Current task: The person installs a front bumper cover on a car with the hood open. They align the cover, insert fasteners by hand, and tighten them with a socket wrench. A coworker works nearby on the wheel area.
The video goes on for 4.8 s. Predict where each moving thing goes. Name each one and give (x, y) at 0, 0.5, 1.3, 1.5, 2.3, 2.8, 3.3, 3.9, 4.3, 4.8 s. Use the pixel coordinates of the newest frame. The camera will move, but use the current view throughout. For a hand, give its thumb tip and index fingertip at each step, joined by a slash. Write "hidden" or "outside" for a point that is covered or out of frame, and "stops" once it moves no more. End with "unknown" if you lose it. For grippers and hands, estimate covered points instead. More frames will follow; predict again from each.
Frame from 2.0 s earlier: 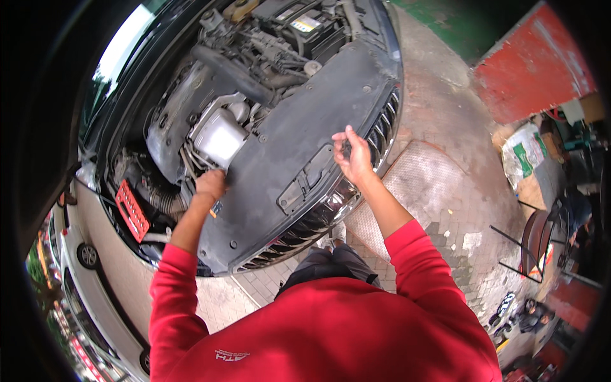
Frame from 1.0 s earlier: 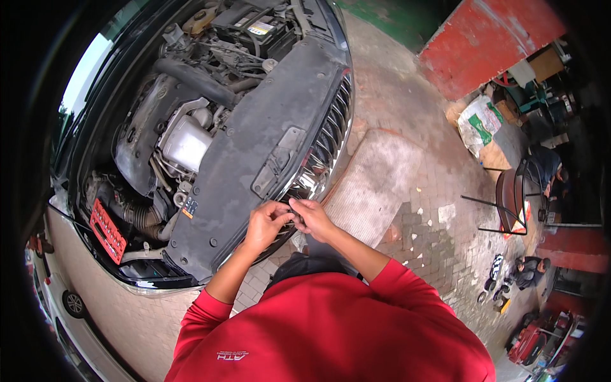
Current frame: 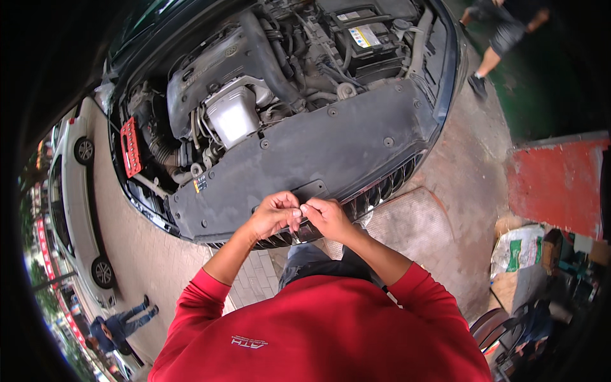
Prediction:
handful of black plastic clips: (333, 193) (364, 157) (366, 152) stops
black plastic push clip: (299, 210) (263, 144) (261, 137) (261, 138) (261, 142) (261, 141) (261, 141) (256, 139) (253, 137) (277, 159)
left hand: (296, 211)/(295, 207) (261, 149)/(259, 144) (268, 143)/(262, 149) (269, 141)/(262, 147) (259, 146)/(262, 138) (266, 140)/(259, 145) (259, 146)/(263, 138) (263, 141)/(255, 145) (258, 143)/(254, 144) (275, 162)/(273, 160)
right hand: (303, 207)/(306, 211) (356, 147)/(358, 149) (360, 141)/(362, 144) stops

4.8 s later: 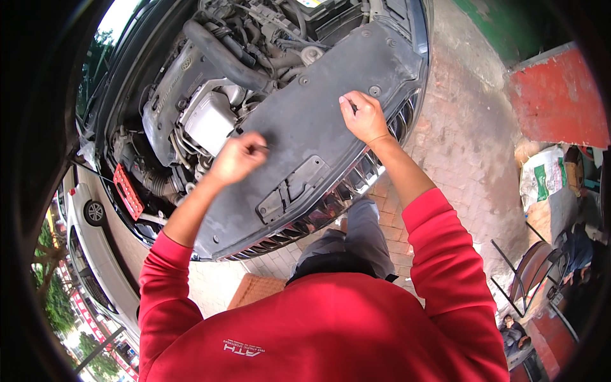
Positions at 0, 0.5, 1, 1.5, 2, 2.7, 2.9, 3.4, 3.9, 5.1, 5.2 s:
handful of black plastic clips: (353, 107) (347, 110) (343, 116) (358, 126) (374, 137) hidden hidden hidden hidden hidden hidden
black plastic push clip: (263, 149) (316, 163) (311, 166) (307, 169) hidden hidden hidden hidden hidden hidden hidden
black plastic push clip: hidden hidden hidden hidden hidden (420, 122) (431, 118) (403, 133) hidden hidden hidden
left hand: (261, 153)/(259, 151) (311, 168)/(313, 161) (311, 170)/(308, 167) (308, 169)/(300, 177) (361, 137)/(358, 125) (422, 129)/(412, 122) (433, 129)/(426, 123) (405, 139)/(399, 138) (378, 118)/(369, 119) (351, 102)/(345, 105) (351, 101)/(345, 104)
right hand: (342, 98)/(346, 102) (336, 106)/(341, 108) (331, 112)/(336, 114) (331, 106)/(334, 111) (365, 122)/(350, 122) (419, 116)/(429, 132) (435, 113)/(449, 125) (404, 123)/(422, 135) (351, 61)/(342, 40) (347, 56)/(349, 50) (347, 56)/(349, 50)

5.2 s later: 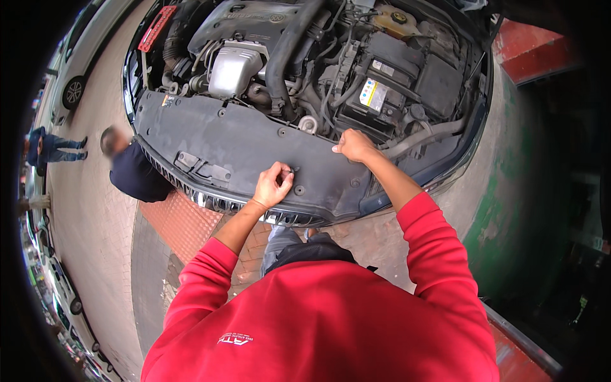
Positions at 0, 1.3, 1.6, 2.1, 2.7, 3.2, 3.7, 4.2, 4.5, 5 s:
left hand: (291, 174)/(286, 171) (293, 194)/(291, 188) (290, 193)/(288, 188) (294, 195)/(292, 190) (293, 195)/(289, 189) (293, 196)/(290, 189) (301, 194)/(299, 189) (302, 195)/(301, 188) (302, 193)/(296, 188) (296, 189)/(292, 186)
right hand: (333, 150)/(343, 148) (308, 202)/(316, 198) (306, 201)/(312, 198) (308, 202)/(313, 198) (307, 201)/(316, 198) (300, 192)/(310, 192) (304, 190)/(317, 185) (311, 187)/(322, 190) (335, 192)/(341, 199) (328, 200)/(330, 203)

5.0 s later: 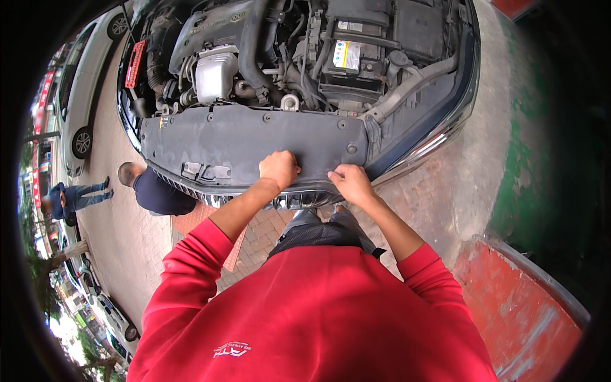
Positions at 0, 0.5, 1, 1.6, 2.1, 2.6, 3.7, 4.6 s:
handful of black plastic clips: hidden (352, 183) (351, 185) (344, 188) (350, 173) (355, 159) hidden (361, 159)
black plastic push clip: hidden hidden hidden (334, 177) (334, 166) (343, 144) hidden (342, 125)
left hand: (297, 169)/(293, 167) (296, 169)/(286, 160) (346, 189)/(348, 178) (331, 185)/(332, 171) (332, 173)/(330, 165) (341, 150)/(339, 145) (334, 127)/(335, 124) (347, 159)/(353, 148)
right hand: (330, 173)/(335, 175) (349, 172)/(338, 171) (347, 161)/(334, 164) (337, 169)/(331, 179) (338, 163)/(337, 165) (346, 143)/(342, 153) (366, 135)/(366, 135) (360, 150)/(353, 140)

